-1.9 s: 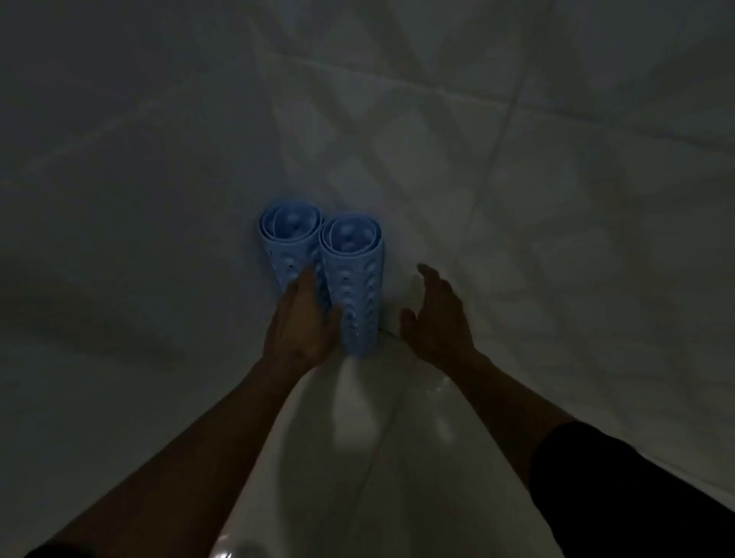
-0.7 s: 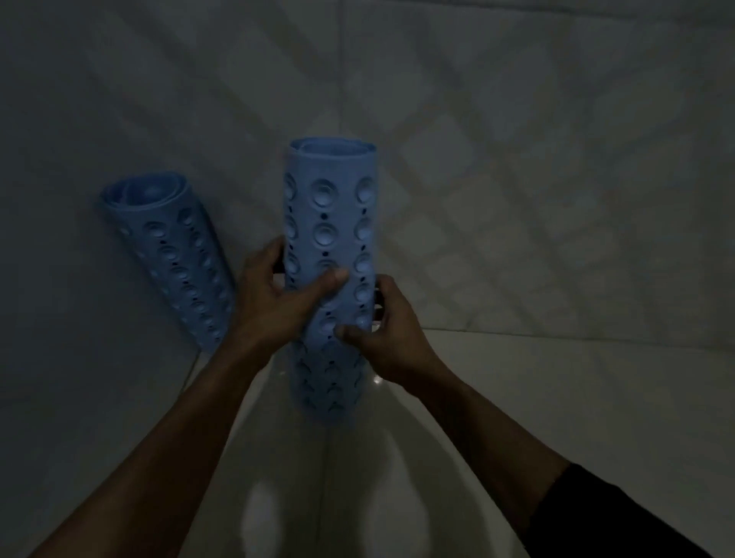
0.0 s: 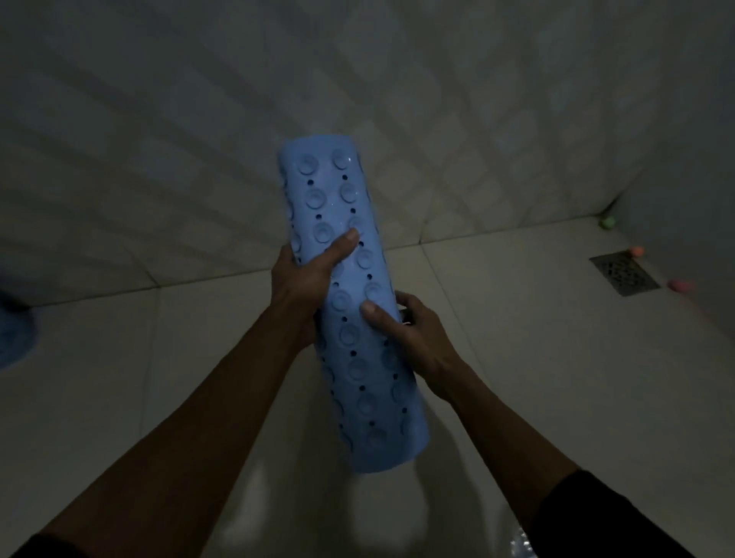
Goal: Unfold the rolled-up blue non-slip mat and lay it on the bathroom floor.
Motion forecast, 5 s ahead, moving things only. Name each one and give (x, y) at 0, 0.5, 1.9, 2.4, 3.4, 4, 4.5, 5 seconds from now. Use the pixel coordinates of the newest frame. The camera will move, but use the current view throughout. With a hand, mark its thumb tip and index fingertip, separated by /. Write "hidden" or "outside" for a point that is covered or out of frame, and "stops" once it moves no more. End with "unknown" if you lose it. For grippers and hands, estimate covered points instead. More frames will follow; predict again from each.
blue non-slip mat: (350, 301) (426, 341) (453, 367) (429, 378) (391, 390) (382, 393) (353, 402) (344, 406)
left hand: (362, 236)/(340, 231) (425, 308)/(392, 299) (434, 369)/(418, 371) (392, 381)/(387, 386) (303, 410)/(283, 413) (260, 437)/(242, 438) (193, 486)/(175, 461) (161, 477)/(124, 447)
right hand: (365, 308)/(387, 293) (435, 316)/(436, 309) (455, 348)/(452, 338) (414, 359)/(418, 342) (318, 397)/(332, 376) (260, 408)/(270, 368) (208, 425)/(206, 395) (246, 421)/(238, 383)

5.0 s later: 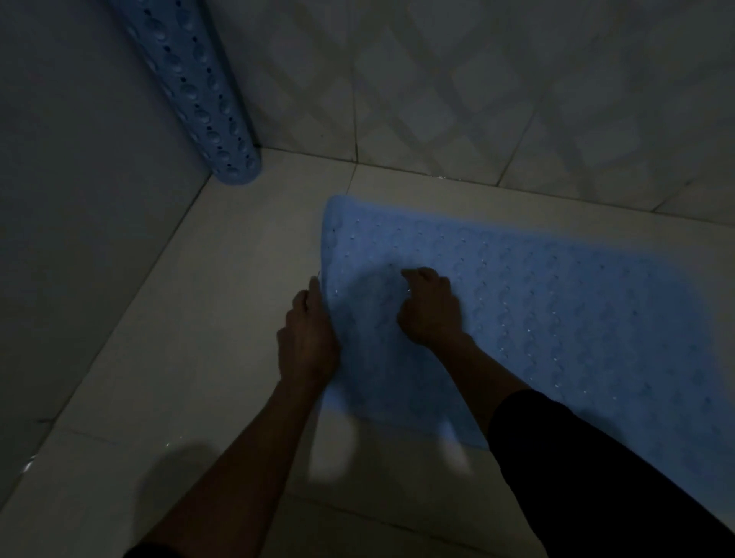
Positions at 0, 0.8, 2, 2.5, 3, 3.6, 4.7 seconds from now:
blue non-slip mat: (511, 339) (498, 328) stops
left hand: (331, 316)/(310, 278) (397, 256)/(379, 224) (397, 255)/(391, 226) (452, 319)/(433, 280) (375, 339)/(360, 299) (376, 341)/(354, 303) (590, 298)/(577, 262)
right hand: (406, 307)/(407, 271) (432, 255)/(446, 222) (435, 258)/(441, 230) (488, 329)/(494, 295) (395, 357)/(408, 313) (394, 360)/(408, 315) (617, 301)/(643, 273)

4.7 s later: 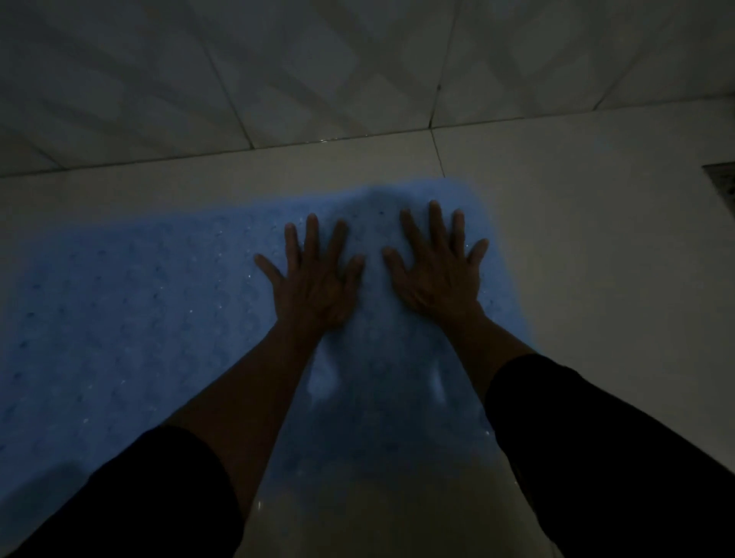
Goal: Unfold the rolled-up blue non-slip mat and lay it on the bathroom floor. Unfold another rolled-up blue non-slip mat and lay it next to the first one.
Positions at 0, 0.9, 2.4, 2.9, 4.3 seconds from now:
left hand: (359, 258)/(340, 218) (361, 255)/(339, 214) (391, 384)/(374, 333) (329, 395)/(319, 340) outside
right hand: (390, 250)/(412, 208) (388, 248)/(412, 207) (416, 371)/(439, 322) (366, 375)/(389, 329) outside

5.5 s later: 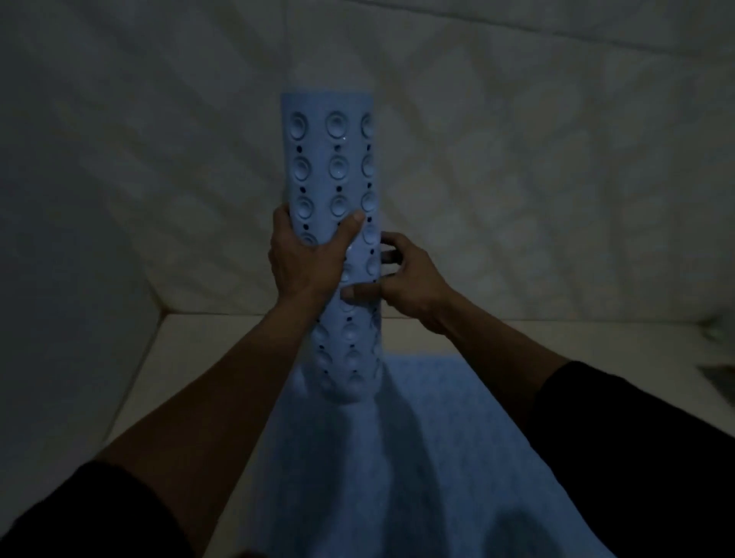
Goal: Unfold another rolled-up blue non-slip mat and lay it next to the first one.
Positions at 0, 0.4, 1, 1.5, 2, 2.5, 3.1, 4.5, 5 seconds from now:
blue non-slip mat: (338, 247) (565, 312) outside outside outside outside outside outside outside
left hand: (357, 214)/(311, 203) (583, 253)/(545, 244) outside/(660, 379) (673, 511)/(591, 485) outside outside outside outside outside
right hand: (342, 292)/(370, 238) (573, 336)/(585, 304) outside (716, 544)/(645, 527) outside outside outside outside outside

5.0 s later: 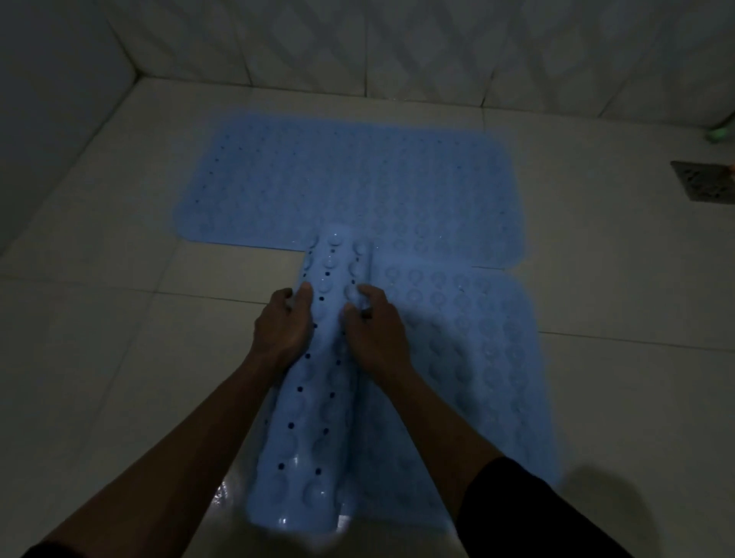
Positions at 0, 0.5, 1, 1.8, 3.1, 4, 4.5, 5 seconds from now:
blue non-slip mat: (390, 385) (378, 384) (380, 377) (354, 369) (323, 365) stops
left hand: (305, 279)/(295, 289) (275, 293)/(276, 302) (254, 276)/(257, 282) (180, 313)/(175, 287) (199, 305)/(181, 274) (183, 347)/(157, 321) (182, 386)/(155, 358) (294, 377)/(276, 337)
right hand: (348, 302)/(361, 286) (311, 305)/(330, 287) (286, 291)/(314, 276) (235, 317)/(231, 297) (232, 315)/(249, 275) (210, 335)/(216, 296) (211, 401)/(219, 355) (382, 381)/(397, 337)

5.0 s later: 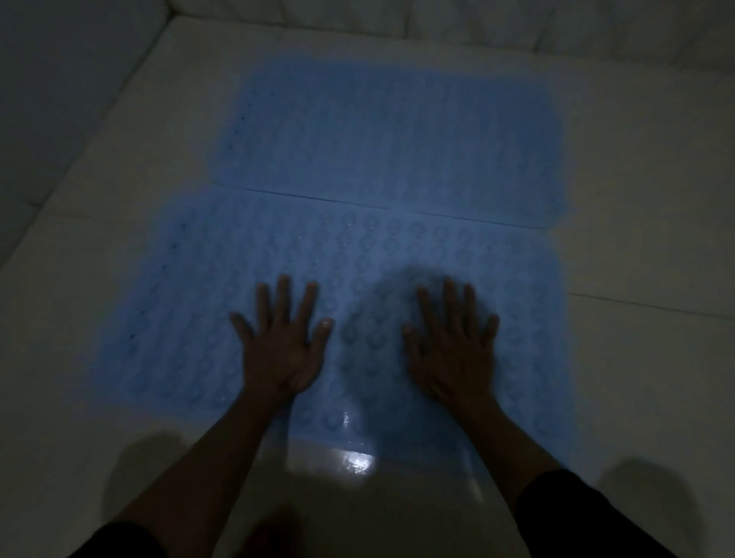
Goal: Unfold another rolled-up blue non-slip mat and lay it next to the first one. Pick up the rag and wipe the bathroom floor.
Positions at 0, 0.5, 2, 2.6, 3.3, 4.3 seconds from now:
left hand: (324, 319)/(308, 281) (430, 344)/(417, 299) (452, 230)/(436, 193) (457, 237)/(441, 196) (464, 130)/(430, 104) unknown
right hand: (411, 330)/(428, 289) (471, 351)/(499, 312) (484, 232)/(512, 204) (485, 231)/(514, 205) (552, 144)/(573, 113) unknown

